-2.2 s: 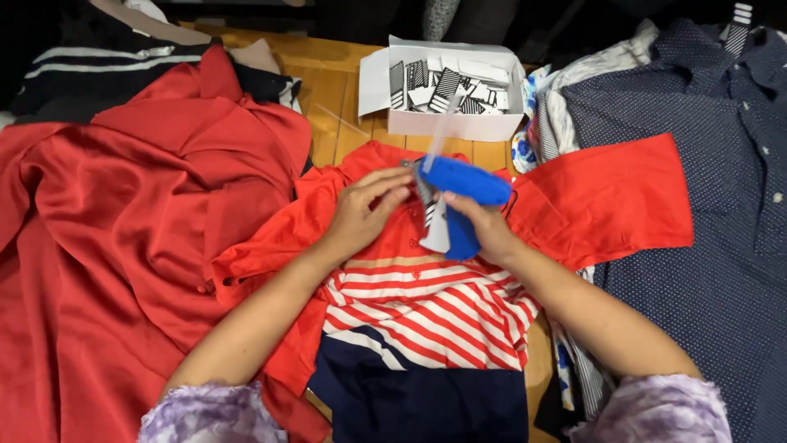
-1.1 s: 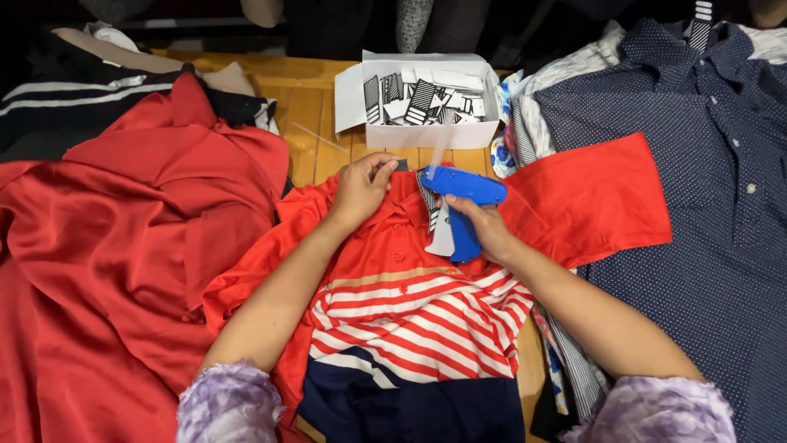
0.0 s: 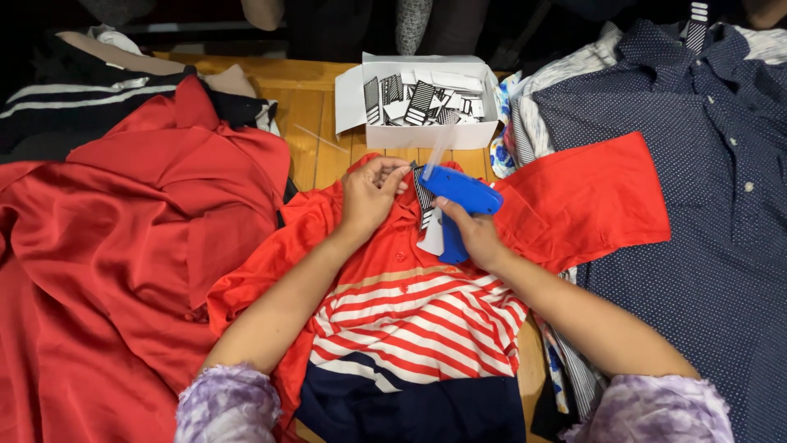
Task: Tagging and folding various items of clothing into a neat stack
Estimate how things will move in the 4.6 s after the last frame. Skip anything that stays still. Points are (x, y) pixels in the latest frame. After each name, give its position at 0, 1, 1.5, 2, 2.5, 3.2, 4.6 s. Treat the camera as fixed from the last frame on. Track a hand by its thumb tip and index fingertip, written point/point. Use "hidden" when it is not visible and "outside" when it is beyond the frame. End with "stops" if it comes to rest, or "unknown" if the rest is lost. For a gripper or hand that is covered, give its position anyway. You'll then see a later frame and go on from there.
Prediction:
blue tagging gun: (457, 203) (462, 203) (461, 201) (466, 205) (456, 176) (380, 89) (419, 99)
black and white striped tag: (424, 201) (420, 206) (413, 202) (383, 184) (389, 186) (399, 188) (393, 197)
left hand: (403, 169)/(406, 162) (415, 184)/(422, 181) (412, 170)/(417, 158) (391, 163)/(392, 160) (422, 170)/(423, 176) (373, 100)/(360, 92) (385, 177)/(392, 171)
right hand: (433, 196)/(439, 196) (451, 187)/(432, 210) (449, 187)/(437, 210) (439, 197)/(445, 217) (456, 202)/(466, 161) (496, 114)/(496, 94) (396, 212)/(407, 208)

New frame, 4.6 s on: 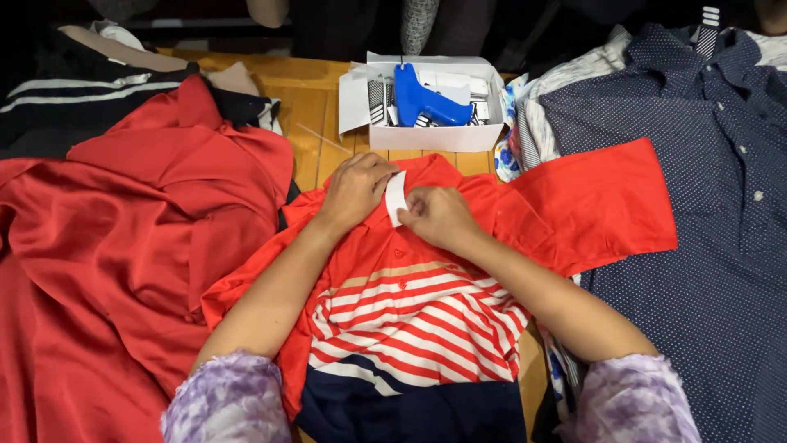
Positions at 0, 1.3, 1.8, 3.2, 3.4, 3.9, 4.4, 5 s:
red, white and navy striped polo shirt: (412, 295) (412, 298) (410, 281) (452, 278) (434, 281) (438, 281) (445, 283) (450, 281)
black and white striped tag: (396, 198) (415, 183) stops
left hand: (388, 178)/(396, 172) (358, 186)/(336, 174) (335, 130)/(326, 115) (496, 163)/(496, 153) (535, 176)/(535, 167) (557, 194)/(558, 188) (552, 154)/(545, 158) (538, 169)/(537, 155)
right hand: (399, 213)/(410, 210) (454, 189)/(463, 165) (478, 160)/(479, 150) (735, 212)/(746, 223) (701, 232)/(719, 242) (600, 204)/(605, 185) (689, 198)/(697, 187) (736, 204)/(722, 199)

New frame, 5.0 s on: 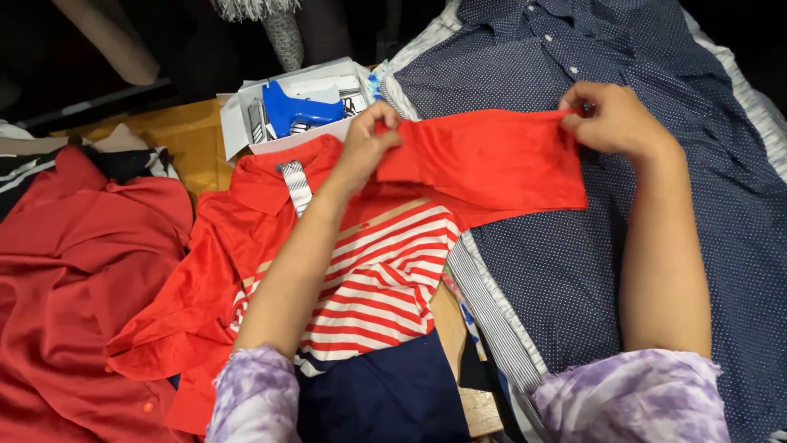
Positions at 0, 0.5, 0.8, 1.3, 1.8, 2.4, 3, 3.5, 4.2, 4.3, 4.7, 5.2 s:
red, white and navy striped polo shirt: (350, 265) (348, 264) (350, 263) (351, 263) (348, 270) (336, 291) (332, 294) (325, 300) (262, 309) (269, 307) (286, 298) (289, 295)
left hand: (400, 142)/(390, 130) (387, 144)/(385, 125) (408, 139)/(420, 132) (415, 134)/(428, 130) (425, 122)/(448, 131) (231, 235)/(233, 217) (191, 238)/(192, 230) (151, 234)/(147, 217) (119, 243)/(129, 239) (122, 241)/(129, 247) (69, 232)/(54, 228) (163, 255)/(137, 198)
right hand: (572, 122)/(563, 121) (541, 136)/(534, 129) (618, 114)/(608, 108) (584, 131)/(602, 121) (491, 117)/(511, 76) (351, 236)/(346, 209) (285, 245)/(283, 218) (189, 335)/(190, 307) (220, 225)/(204, 205) (252, 225)/(226, 211) (265, 148)/(257, 151) (269, 29)/(269, 27)

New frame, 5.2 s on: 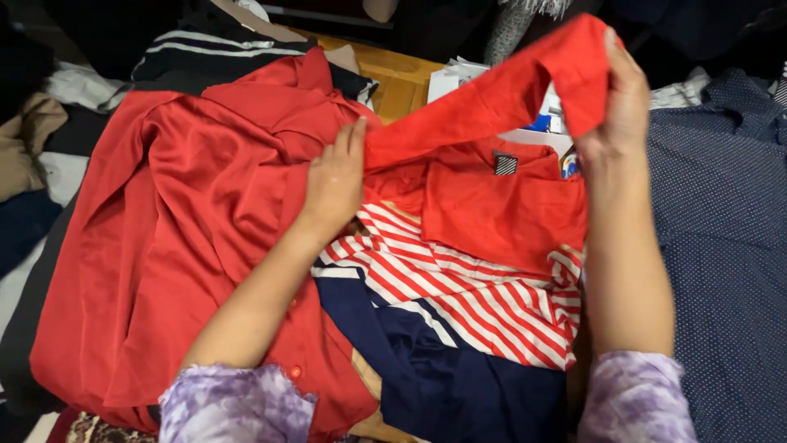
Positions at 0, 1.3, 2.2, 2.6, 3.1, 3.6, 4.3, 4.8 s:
red, white and navy striped polo shirt: (455, 271) (468, 278) (475, 275) (463, 273) (462, 285) (455, 278) (442, 269) (435, 261)
left hand: (346, 179)/(361, 122) (394, 209)/(394, 175) (392, 103)/(397, 120) (382, 107)/(382, 121) (348, 100)/(368, 89) (116, 203)/(100, 164) outside (62, 124)/(60, 117)
right hand: (603, 37)/(598, 35) (700, 137)/(719, 151) (769, 146)/(784, 160) (758, 140)/(770, 153) (432, 119)/(418, 103) (376, 162)/(365, 146) (356, 126)/(372, 135) (252, 138)/(247, 143)

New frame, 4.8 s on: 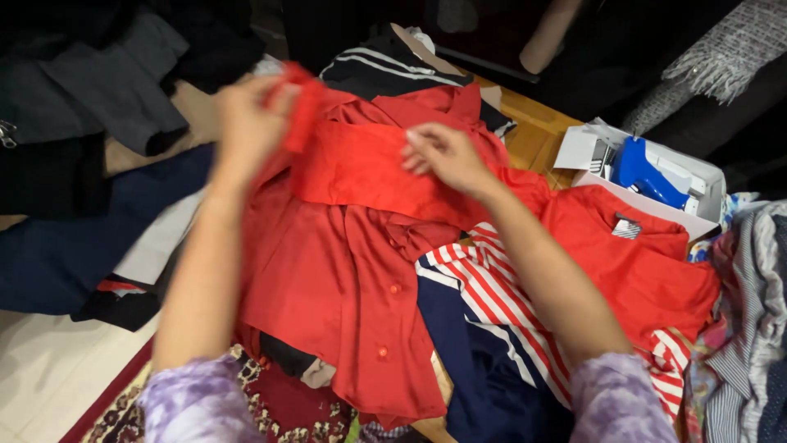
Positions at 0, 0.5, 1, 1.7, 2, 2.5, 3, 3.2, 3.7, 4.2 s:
red, white and navy striped polo shirt: (541, 289) (543, 304) (545, 307) (543, 327) (548, 329) (550, 335) (587, 334) (600, 319) (568, 287) (563, 295)
left hand: (294, 89)/(292, 84) (370, 161)/(342, 152) (499, 159)/(491, 146) (501, 235)/(478, 206) (501, 276)/(479, 256) (458, 303)/(445, 303) (449, 241)/(447, 247) (466, 186)/(458, 174) (509, 218)/(500, 169) (510, 226)/(503, 199)
right hand: (419, 134)/(407, 139) (467, 175)/(467, 157) (521, 140)/(493, 148) (664, 296)/(684, 303) (657, 310)/(681, 313) (621, 413)/(632, 415) (782, 424)/(775, 398) outside (663, 297)/(717, 258) (637, 297)/(662, 284)

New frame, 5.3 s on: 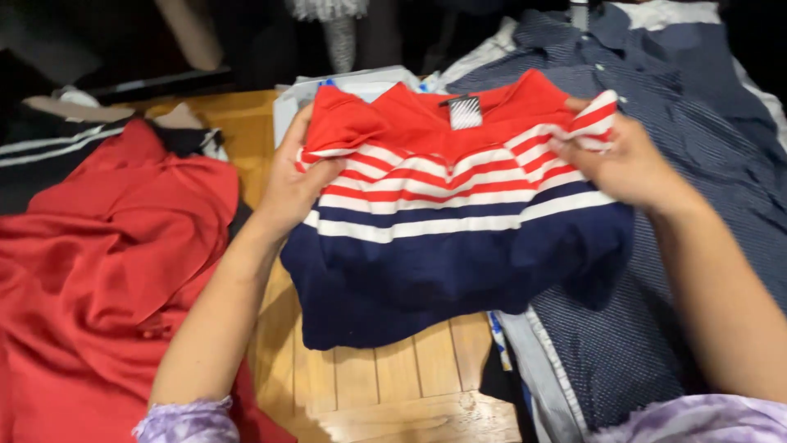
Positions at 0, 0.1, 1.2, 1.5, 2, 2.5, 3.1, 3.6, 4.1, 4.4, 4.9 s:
red, white and navy striped polo shirt: (455, 203) (521, 187) (589, 121) (602, 125) (682, 207) (666, 230) (654, 225) (671, 234) (678, 256) (644, 254) (658, 252)
left hand: (344, 159)/(326, 99) (410, 144)/(394, 79) (489, 110)/(458, 99) (493, 128)/(482, 140) (575, 302)/(577, 282) (535, 235)/(559, 223) (536, 279)/(565, 274) (611, 338)/(640, 353) outside outside (561, 153)/(581, 117)
right hand: (553, 147)/(561, 106) (625, 130)/(629, 97) (698, 82)/(727, 78) (739, 95)/(754, 98) outside (766, 183)/outside outside outside outside outside (699, 146)/(719, 118)

